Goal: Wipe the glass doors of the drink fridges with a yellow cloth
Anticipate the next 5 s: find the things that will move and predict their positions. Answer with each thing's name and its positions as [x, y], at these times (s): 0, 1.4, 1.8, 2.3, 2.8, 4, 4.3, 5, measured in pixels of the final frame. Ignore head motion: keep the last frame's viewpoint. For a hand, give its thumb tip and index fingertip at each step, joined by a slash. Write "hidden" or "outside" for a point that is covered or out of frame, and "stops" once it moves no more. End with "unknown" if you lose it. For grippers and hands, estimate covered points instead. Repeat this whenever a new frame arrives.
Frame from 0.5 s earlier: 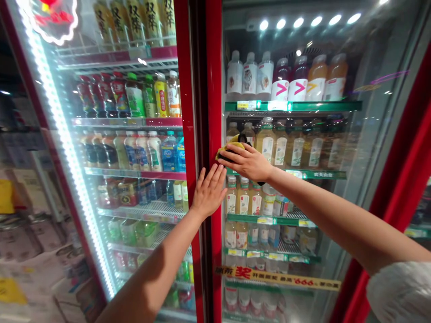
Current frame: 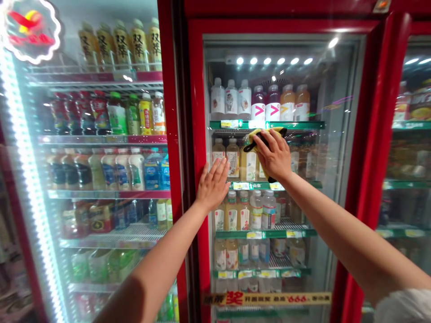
yellow and black cloth: [265, 144] [268, 127] [245, 89] [213, 103] [199, 73] [212, 52] [212, 46] [242, 75]
left hand: [229, 183]/[230, 162] [227, 173]/[229, 154] [224, 175]/[226, 158] [227, 178]/[224, 164] [219, 153]/[219, 134] [207, 127]/[201, 104] [209, 105]/[205, 83] [209, 97]/[207, 75]
right hand: [257, 151]/[253, 134] [255, 135]/[252, 115] [235, 98]/[222, 85] [200, 112]/[190, 106] [190, 82]/[181, 70] [203, 59]/[201, 45] [208, 51]/[203, 34] [234, 81]/[227, 67]

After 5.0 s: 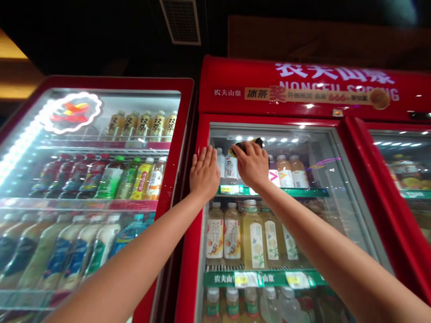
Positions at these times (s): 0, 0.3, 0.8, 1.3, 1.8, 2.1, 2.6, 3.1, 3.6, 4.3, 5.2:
yellow and black cloth: [246, 150] [267, 138] [294, 136] [307, 134] [322, 142] [307, 148] [322, 138] [336, 139] [350, 170] [340, 170] [368, 167]
left hand: [216, 167]/[215, 149] [241, 158]/[239, 141] [254, 163]/[255, 147] [255, 162]/[256, 145] [276, 167]/[275, 150] [293, 167]/[292, 150] [293, 168]/[294, 149] [295, 168]/[293, 148] [299, 169]/[299, 146] [296, 168]/[296, 146] [300, 169]/[303, 151]
right hand: [239, 154]/[233, 143] [258, 143]/[253, 131] [286, 139]/[283, 127] [300, 135]/[295, 124] [312, 145]/[307, 134] [302, 154]/[294, 142] [320, 143]/[311, 132] [334, 143]/[329, 131] [348, 178]/[340, 164] [335, 174]/[325, 165] [363, 173]/[347, 162]

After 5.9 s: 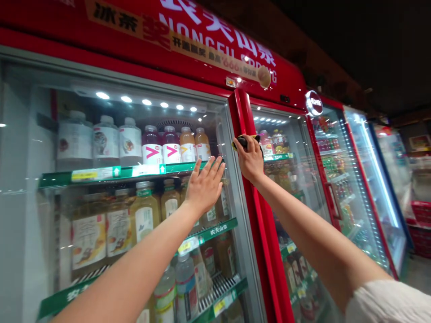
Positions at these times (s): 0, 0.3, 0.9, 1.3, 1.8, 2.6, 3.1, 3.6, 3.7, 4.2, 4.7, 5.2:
yellow and black cloth: [245, 144] [233, 141] [221, 145] [210, 142] [204, 148] [191, 128] [174, 129] [158, 143] [138, 148] [114, 152] [98, 152] [41, 173]
left hand: [222, 183]/[226, 165] [218, 181]/[223, 162] [185, 173]/[190, 150] [173, 174]/[178, 152] [153, 173]/[156, 147] [129, 160]/[125, 130] [128, 161]/[125, 134] [63, 183]/[64, 149] [55, 186]/[59, 152] [58, 190]/[58, 157] [17, 219]/outside outside
right hand: [241, 151]/[234, 139] [234, 149]/[226, 133] [218, 149]/[212, 136] [205, 149]/[200, 136] [200, 157]/[192, 146] [182, 133]/[177, 120] [163, 134]/[159, 120] [139, 149]/[137, 134] [117, 161]/[112, 144] [94, 166]/[84, 151] [72, 162]/[66, 144] [10, 191]/outside

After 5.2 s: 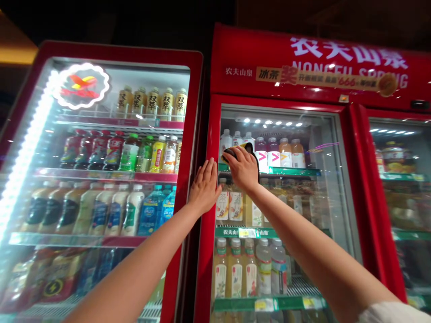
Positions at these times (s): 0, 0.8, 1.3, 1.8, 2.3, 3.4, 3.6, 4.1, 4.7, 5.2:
yellow and black cloth: [239, 155] [228, 163] [224, 163] [227, 185] [240, 184] [271, 158] [286, 174] [297, 175] [305, 169] [321, 167]
left hand: [220, 184]/[217, 162] [216, 207]/[215, 187] [214, 218]/[214, 197] [207, 222]/[205, 199] [219, 208]/[219, 184] [249, 178]/[250, 160] [252, 181]/[253, 163] [273, 184]/[275, 164] [275, 183]/[282, 162] [297, 187]/[306, 166]
right hand: [230, 162]/[224, 153] [218, 172]/[210, 165] [212, 173]/[205, 168] [216, 196]/[206, 188] [230, 191]/[223, 183] [263, 166]/[258, 156] [275, 177]/[272, 167] [288, 178]/[283, 169] [296, 174]/[291, 164] [314, 173]/[308, 163]

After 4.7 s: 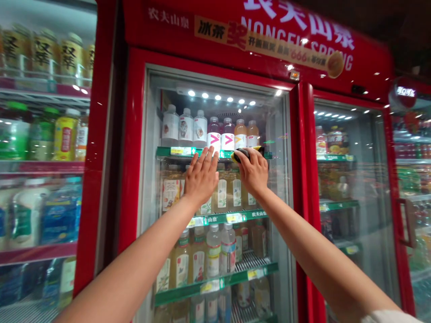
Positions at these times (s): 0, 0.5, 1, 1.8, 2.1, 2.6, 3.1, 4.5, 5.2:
yellow and black cloth: [248, 156] [265, 154] [275, 149] [285, 173] [283, 161] [282, 173] [274, 170] [232, 192] [207, 185]
left hand: [216, 173]/[220, 149] [239, 176]/[246, 153] [245, 176]/[254, 155] [246, 176]/[254, 155] [247, 175]/[253, 155] [240, 191]/[248, 169] [234, 199]/[239, 178] [177, 234]/[183, 207] [160, 245]/[160, 215]
right hand: [239, 162]/[235, 151] [258, 160]/[253, 150] [269, 156]/[263, 146] [282, 176]/[276, 163] [282, 163]/[279, 151] [273, 178]/[272, 166] [264, 178]/[260, 167] [222, 206]/[212, 197] [191, 197]/[184, 182]

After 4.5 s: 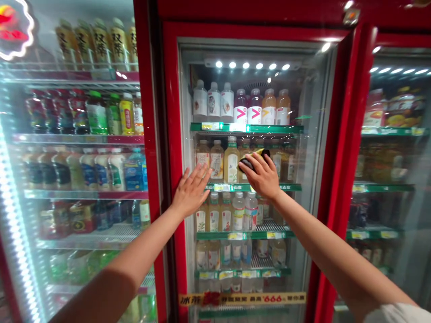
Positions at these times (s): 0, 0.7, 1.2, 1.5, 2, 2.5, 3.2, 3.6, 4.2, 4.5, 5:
yellow and black cloth: [255, 161] [232, 153] [215, 163] [198, 177] [186, 174] [184, 172] [186, 169] [186, 181] [187, 179] [191, 199] [199, 187]
left hand: [209, 190]/[213, 170] [197, 196]/[196, 174] [187, 205]/[183, 184] [184, 212]/[181, 192] [183, 217]/[176, 199] [180, 219]/[167, 197] [204, 176]/[188, 157] [193, 194]/[198, 174] [199, 189]/[197, 172] [200, 207]/[202, 193] [207, 199]/[210, 184]
right hand: [245, 172]/[236, 165] [219, 163]/[213, 150] [204, 176]/[195, 163] [192, 187]/[179, 182] [180, 190]/[167, 187] [178, 190]/[166, 186] [201, 183]/[198, 172] [237, 212]/[231, 199] [233, 213]/[235, 197] stops

